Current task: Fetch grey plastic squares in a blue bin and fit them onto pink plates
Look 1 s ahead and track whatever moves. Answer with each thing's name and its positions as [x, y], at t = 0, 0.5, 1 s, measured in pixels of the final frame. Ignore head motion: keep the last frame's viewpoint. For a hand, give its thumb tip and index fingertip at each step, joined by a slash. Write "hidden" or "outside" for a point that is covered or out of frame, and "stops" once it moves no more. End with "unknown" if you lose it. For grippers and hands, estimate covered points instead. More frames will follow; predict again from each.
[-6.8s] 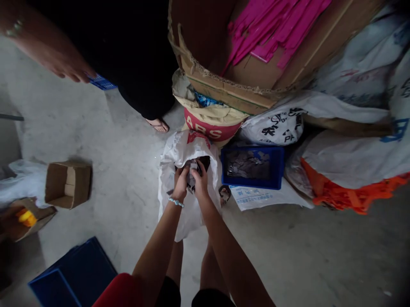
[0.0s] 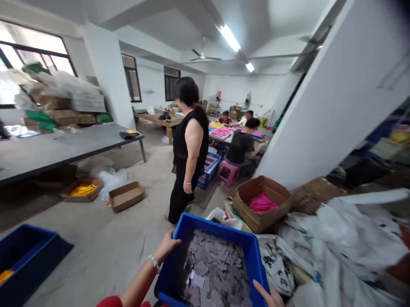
blue plastic bin: [213, 266] [99, 266] hidden
left hand: [181, 242]/[180, 237] [60, 253]/[61, 239] [91, 271]/[97, 252]
right hand: [262, 279]/[258, 279] [142, 264]/[148, 257] unknown

